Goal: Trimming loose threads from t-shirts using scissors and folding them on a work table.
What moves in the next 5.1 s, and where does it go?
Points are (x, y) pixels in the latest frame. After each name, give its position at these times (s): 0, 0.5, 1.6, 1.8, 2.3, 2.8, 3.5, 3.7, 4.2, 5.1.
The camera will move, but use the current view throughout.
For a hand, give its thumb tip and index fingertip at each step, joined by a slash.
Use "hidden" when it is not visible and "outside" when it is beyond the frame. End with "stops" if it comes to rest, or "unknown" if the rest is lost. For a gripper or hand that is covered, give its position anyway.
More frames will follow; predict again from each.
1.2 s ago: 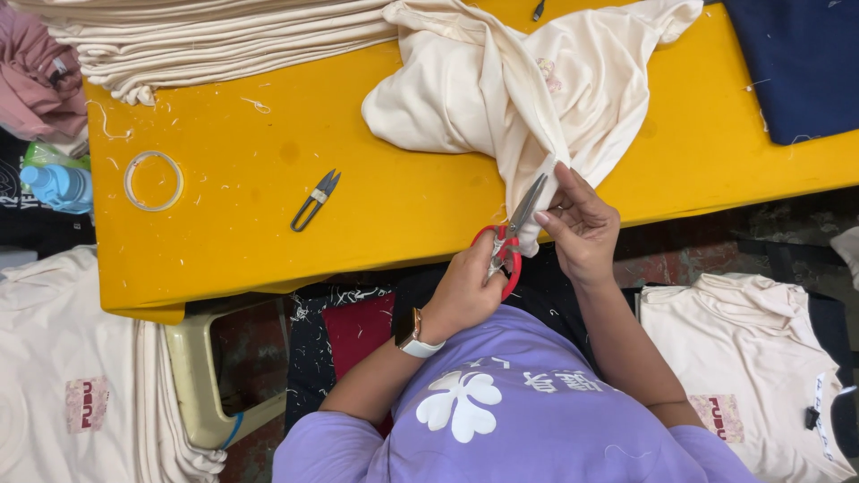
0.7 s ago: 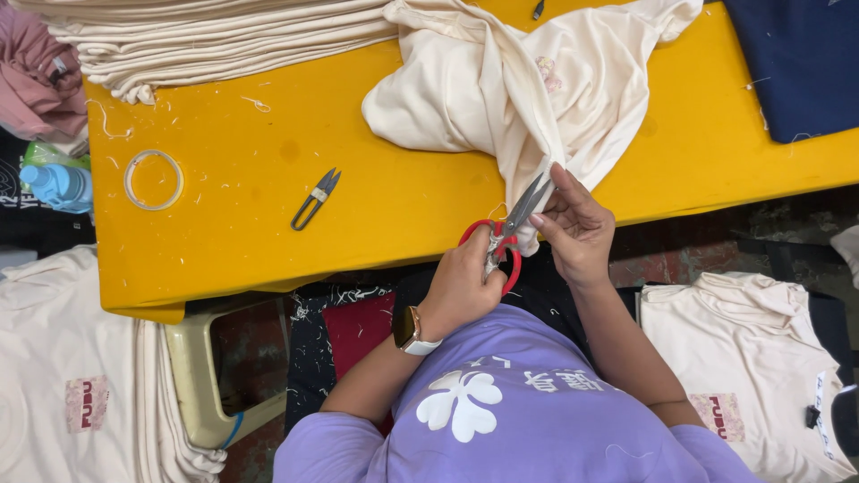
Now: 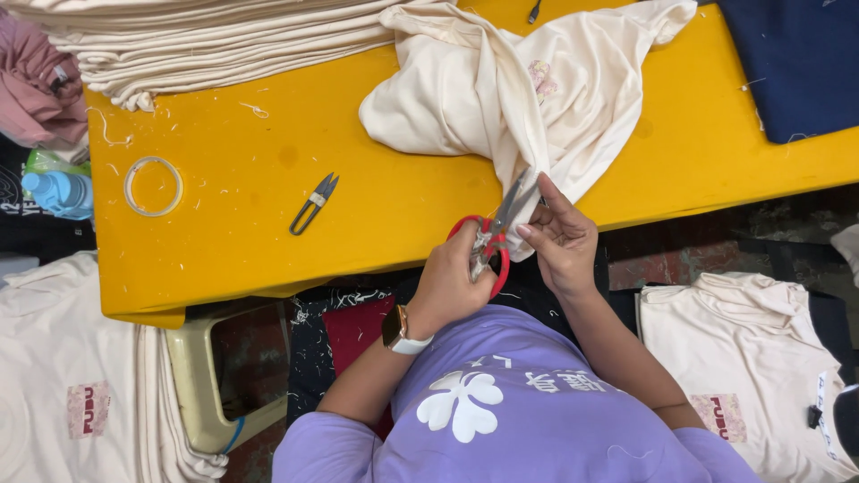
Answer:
red-handled scissors: (494, 233) (496, 234) (472, 243) (479, 239) (487, 241) (487, 241) (489, 239) (494, 234) stops
left hand: (487, 271)/(487, 241) (489, 268)/(491, 240) (462, 276)/(463, 248) (470, 274)/(470, 246) (475, 276)/(475, 246) (475, 275)/(477, 249) (478, 275)/(480, 245) (486, 273)/(486, 238) (486, 274)/(483, 244) (488, 274)/(490, 239)
right hand: (515, 229)/(543, 176) (520, 230)/(547, 180) (505, 217)/(527, 171) (507, 218)/(530, 174) (516, 219)/(539, 177) (520, 215)/(539, 176) (519, 211)/(541, 170) (516, 216)/(541, 169) (519, 217)/(542, 174) (521, 221)/(547, 173)

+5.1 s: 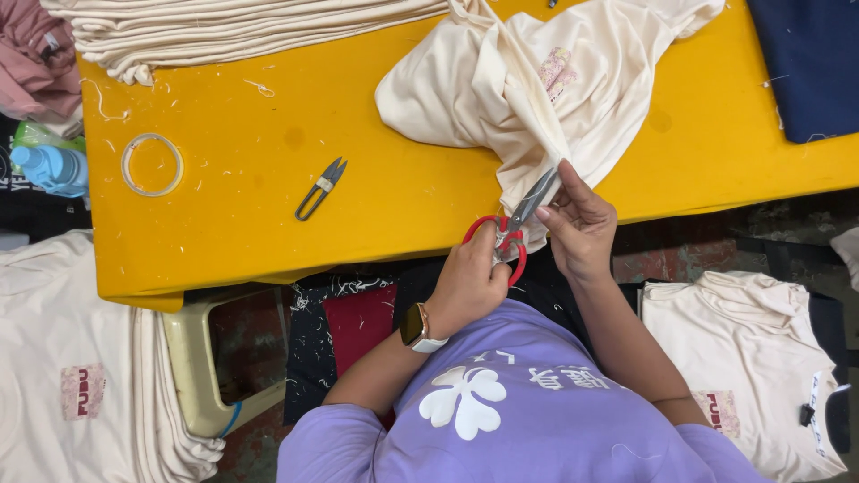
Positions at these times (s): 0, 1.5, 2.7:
red-handled scissors: (511, 228) (492, 226) (493, 225)
right hand: (534, 213)/(565, 165) (562, 189)/(573, 168) (563, 192)/(571, 176)

